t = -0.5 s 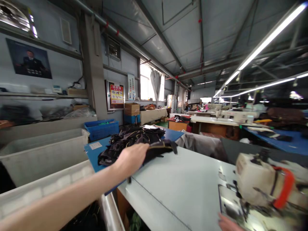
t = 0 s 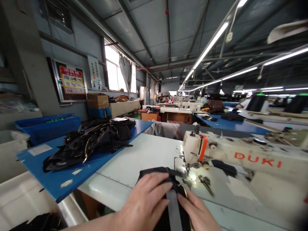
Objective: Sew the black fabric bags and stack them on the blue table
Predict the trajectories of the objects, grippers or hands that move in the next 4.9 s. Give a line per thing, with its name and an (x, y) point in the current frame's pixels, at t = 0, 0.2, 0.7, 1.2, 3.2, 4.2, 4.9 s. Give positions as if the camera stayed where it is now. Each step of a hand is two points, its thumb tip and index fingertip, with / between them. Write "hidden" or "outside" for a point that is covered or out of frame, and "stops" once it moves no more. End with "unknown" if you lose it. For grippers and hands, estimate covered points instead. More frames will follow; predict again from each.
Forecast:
black fabric bag with grey stripe: (166, 202) (166, 213) (173, 218) (175, 217) (172, 215) (160, 165) (160, 164)
left hand: (167, 200)/(175, 187) (168, 190)/(175, 186) (175, 188)/(171, 194) (173, 184)/(172, 189) unknown
right hand: (178, 191)/(171, 188) (179, 194)/(171, 190) (185, 193)/(187, 202) (185, 194)/(187, 201) (183, 208)/(175, 195) (257, 204)/(239, 197) (251, 192)/(246, 189)

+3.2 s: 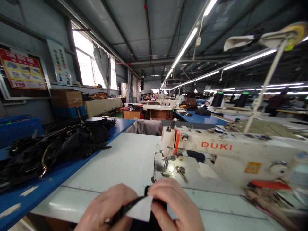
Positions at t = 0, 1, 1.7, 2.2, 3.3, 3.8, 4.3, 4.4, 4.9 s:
black fabric bag with grey stripe: (142, 215) (139, 162) (139, 163) (138, 162) (141, 161) (142, 162) (142, 162) (142, 162) (144, 158)
small white label: hidden (206, 169) (205, 170) (204, 168) (162, 174) (165, 175) (164, 174) (164, 174) (166, 168)
right hand: (154, 204)/(145, 194) (216, 181)/(205, 178) (213, 172)/(209, 170) (211, 169)/(211, 171) (173, 181)/(164, 182) (174, 180)/(166, 182) (172, 180)/(165, 183) (172, 180)/(165, 183) (174, 173)/(168, 175)

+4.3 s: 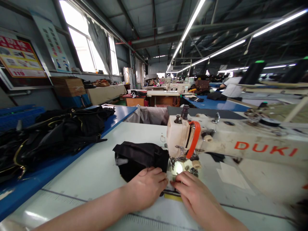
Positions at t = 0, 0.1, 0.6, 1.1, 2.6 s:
black fabric bag with grey stripe: (141, 162) (141, 162) (144, 156) (144, 155) (139, 166)
small white label: (170, 180) (170, 180) (173, 170) (174, 169) (156, 200)
left hand: (162, 187)/(167, 185) (161, 189)/(166, 186) (166, 177)/(170, 175) (168, 176)/(172, 174) (145, 199)/(156, 206)
right hand: (181, 189)/(172, 192) (181, 190)/(172, 192) (184, 178)/(176, 181) (184, 177)/(175, 178) (181, 183)/(170, 180)

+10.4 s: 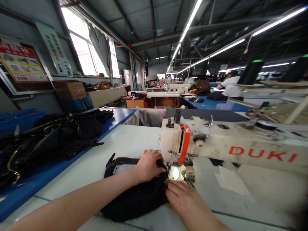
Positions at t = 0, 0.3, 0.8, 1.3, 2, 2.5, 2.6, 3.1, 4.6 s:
black fabric bag with grey stripe: (135, 191) (141, 180) (141, 179) (141, 180) (137, 176) (139, 179) stops
small white label: hidden hidden hidden (156, 169) (153, 164) (156, 163) (157, 164) (159, 160) (168, 178)
right hand: (168, 196)/(162, 192) (173, 187)/(165, 184) (172, 189)/(167, 188) (173, 188)/(167, 189) (172, 190)/(171, 195) (173, 190)/(171, 196) (173, 191)/(171, 196) (174, 192)/(169, 193) (174, 195)/(167, 196)

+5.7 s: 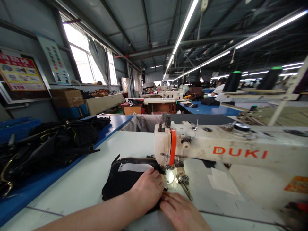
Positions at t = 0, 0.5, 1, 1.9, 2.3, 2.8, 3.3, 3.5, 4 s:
black fabric bag with grey stripe: (132, 182) (134, 185) (132, 182) (132, 179) (135, 173) (132, 175) (115, 219) stops
small white label: (164, 184) (165, 181) (164, 179) (162, 177) (164, 172) (158, 169) (143, 203) (143, 203) (141, 199)
left hand: (162, 187)/(160, 186) (161, 190)/(161, 186) (160, 191)/(165, 184) (158, 189)/(168, 187) (160, 179)/(167, 178) (156, 183)/(164, 183) (115, 211)/(125, 191) (100, 208)/(110, 190) (85, 199)/(91, 183)
right hand: (167, 208)/(159, 207) (173, 189)/(165, 188) (171, 189)/(166, 189) (170, 198)/(167, 200) (169, 190)/(165, 190) (170, 193)/(164, 195) (158, 220)/(145, 212) (159, 223)/(148, 214) (141, 196)/(136, 195)

